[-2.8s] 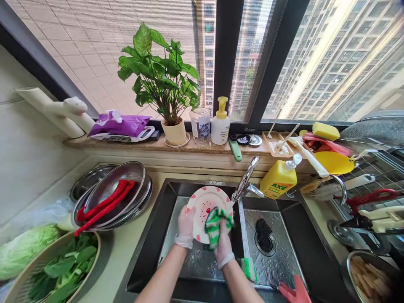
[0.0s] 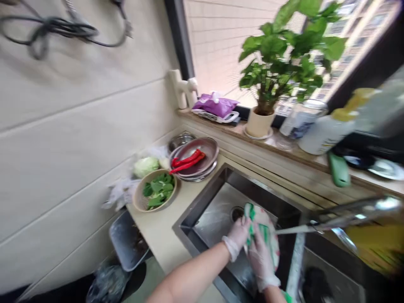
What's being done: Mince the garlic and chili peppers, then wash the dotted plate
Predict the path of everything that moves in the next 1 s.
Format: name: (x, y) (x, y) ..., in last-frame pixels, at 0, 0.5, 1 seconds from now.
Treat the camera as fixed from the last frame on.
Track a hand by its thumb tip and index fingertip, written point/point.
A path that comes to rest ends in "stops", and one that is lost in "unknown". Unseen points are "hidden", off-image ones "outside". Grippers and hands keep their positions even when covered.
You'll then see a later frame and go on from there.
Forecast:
white plate with pink dots: (263, 238) (262, 238) (261, 220)
green and white striped dishcloth: hidden (266, 222) (263, 240)
left hand: (252, 219)/(254, 220) (256, 224)/(255, 218) (251, 210)/(250, 207)

